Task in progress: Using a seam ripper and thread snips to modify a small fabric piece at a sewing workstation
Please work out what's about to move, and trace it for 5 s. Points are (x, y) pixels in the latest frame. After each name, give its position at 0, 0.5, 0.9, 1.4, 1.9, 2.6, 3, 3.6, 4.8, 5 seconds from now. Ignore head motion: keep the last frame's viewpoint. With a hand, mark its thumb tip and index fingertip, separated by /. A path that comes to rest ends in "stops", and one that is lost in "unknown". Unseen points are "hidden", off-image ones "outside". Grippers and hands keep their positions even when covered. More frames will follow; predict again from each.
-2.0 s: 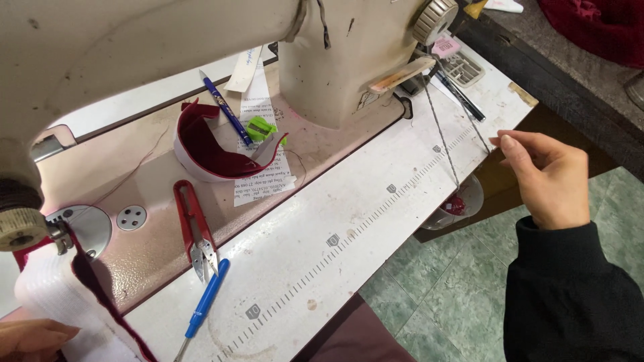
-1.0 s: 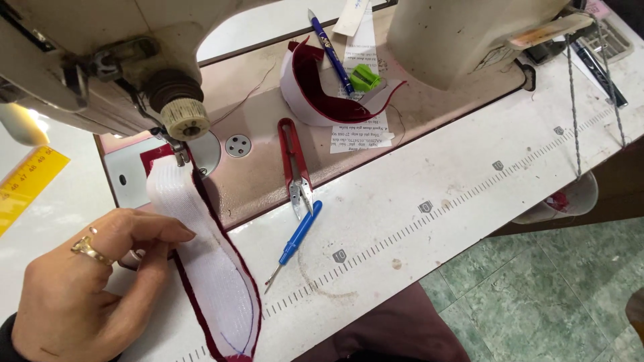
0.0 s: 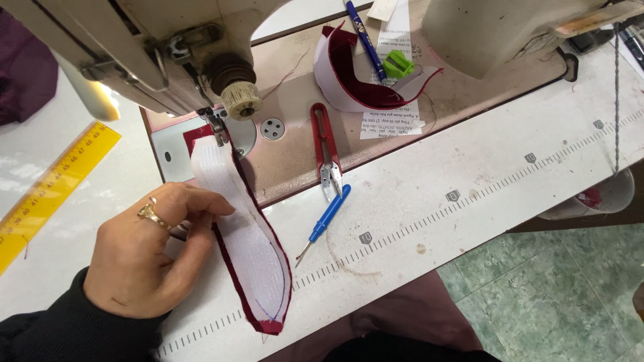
white and burgundy fabric strip: (241, 231) (233, 234) (242, 237) (248, 240) (242, 246) (222, 235) (210, 189) (215, 187) (209, 188) (206, 187)
blue seam ripper: (325, 221) (325, 221) (309, 252) (294, 235) (275, 213) (309, 189) (291, 179) (265, 166) (252, 179) (250, 180)
left hand: (198, 220)/(224, 213) (198, 235)/(231, 221) (219, 296)/(247, 251) (215, 292)/(254, 249) (278, 308)/(245, 197) (239, 246)/(242, 213) (205, 173)/(230, 184) (221, 183)/(239, 169) (227, 189)/(242, 183) (225, 187)/(240, 184)

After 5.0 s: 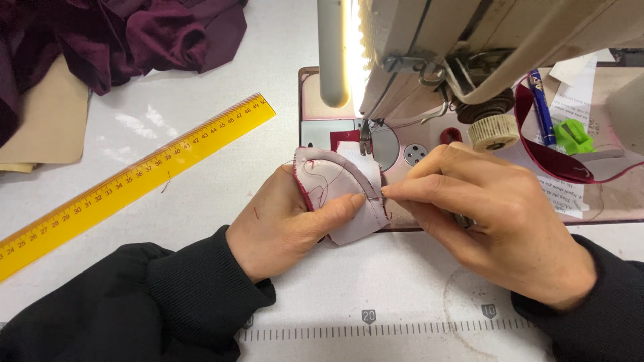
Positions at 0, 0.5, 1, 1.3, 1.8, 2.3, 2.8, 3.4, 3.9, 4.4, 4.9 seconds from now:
blue seam ripper: (383, 197) (383, 196) (417, 194) (422, 191) (423, 191) (389, 197) (423, 191) (423, 193) (431, 183) (384, 189) (381, 188)
left hand: (364, 196)/(373, 198) (361, 196)/(370, 198) (362, 197)/(375, 196) (362, 196)/(373, 196) (362, 196)/(376, 200) (362, 197)/(373, 199) (362, 196)/(377, 192) (366, 200)/(376, 199) (362, 196)/(373, 186) (361, 186)/(365, 204) (358, 190)/(362, 209)
right hand: (406, 198)/(386, 193) (409, 198)/(388, 191) (400, 200)/(383, 195) (395, 199)/(381, 199) (402, 197)/(384, 195) (401, 200)/(385, 195) (397, 199)/(381, 198) (394, 204)/(382, 203) (410, 188)/(394, 183) (397, 196)/(379, 184) (402, 195)/(379, 178)

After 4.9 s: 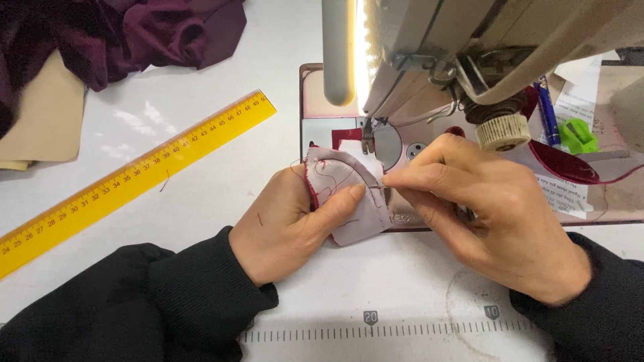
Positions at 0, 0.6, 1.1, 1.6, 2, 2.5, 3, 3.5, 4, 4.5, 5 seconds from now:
blue seam ripper: (383, 187) (383, 190) (384, 196) (387, 194) (386, 195) (385, 196) (385, 195) (386, 196) (424, 194) (418, 194) (418, 200)
left hand: (360, 189)/(363, 208) (361, 190)/(364, 205) (360, 199)/(355, 208) (360, 197)/(358, 213) (365, 199)/(375, 203) (364, 197)/(365, 210) (362, 199)/(361, 209) (365, 198)/(377, 197) (367, 202)/(379, 201) (371, 198)/(381, 212) (374, 201)/(383, 209)
right hand: (405, 195)/(382, 177) (407, 194)/(383, 180) (412, 194)/(381, 188) (406, 196)/(376, 193) (405, 197)/(379, 197) (412, 195)/(385, 185) (412, 194)/(385, 188) (407, 198)/(379, 193) (404, 202)/(381, 199) (402, 200)/(389, 195) (401, 213)/(396, 195)

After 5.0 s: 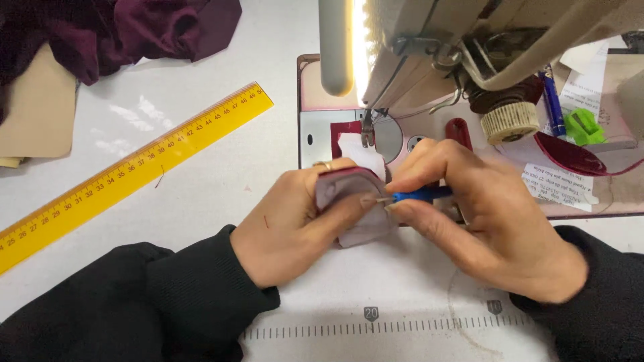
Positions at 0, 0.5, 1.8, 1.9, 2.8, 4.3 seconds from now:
blue seam ripper: (419, 194) (401, 189) (389, 192) (389, 194) (392, 197) (411, 196)
left hand: (373, 195)/(383, 203) (361, 185)/(373, 187) (363, 196)/(378, 195) (362, 197)/(374, 204) (366, 200)/(364, 214) (368, 202)/(378, 207)
right hand: (401, 208)/(396, 189) (411, 192)/(389, 182) (412, 193)/(393, 187) (411, 192)/(396, 189) (414, 192)/(399, 191) (397, 201)/(392, 210)

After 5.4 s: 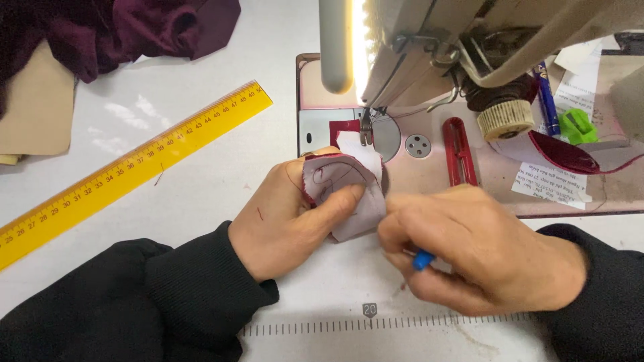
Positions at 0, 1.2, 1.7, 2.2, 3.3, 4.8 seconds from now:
white and burgundy fabric strip: (348, 185) (356, 187) (354, 185) (355, 187) (356, 189) (359, 194)
blue seam ripper: (421, 262) (428, 185) (418, 182) (396, 180) (390, 182) (434, 181)
left hand: (359, 189)/(375, 178) (367, 182)/(371, 182) (358, 178)/(367, 177) (359, 181)/(369, 178) (363, 183)/(376, 183) (365, 189)/(375, 202)
right hand: (403, 254)/(407, 260) (386, 196)/(383, 194) (401, 188)/(392, 177) (403, 186)/(391, 176) (405, 186)/(393, 178) (408, 187)/(389, 193)

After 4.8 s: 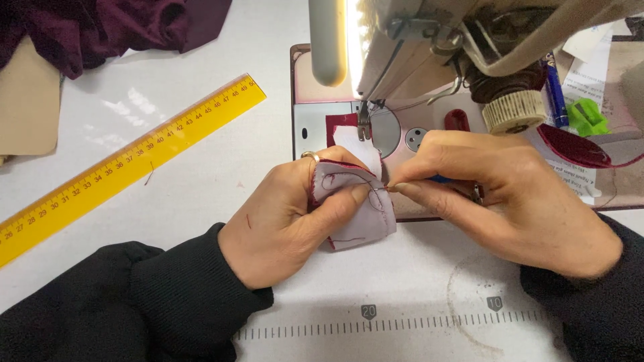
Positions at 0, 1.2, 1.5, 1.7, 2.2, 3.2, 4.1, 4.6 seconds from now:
right hand: (407, 186)/(388, 192) (403, 191)/(386, 193) (407, 189)/(393, 191) (409, 186)/(394, 190) (406, 187)/(391, 187) (402, 184)/(389, 191) (415, 185)/(424, 193) (415, 187)/(422, 189)

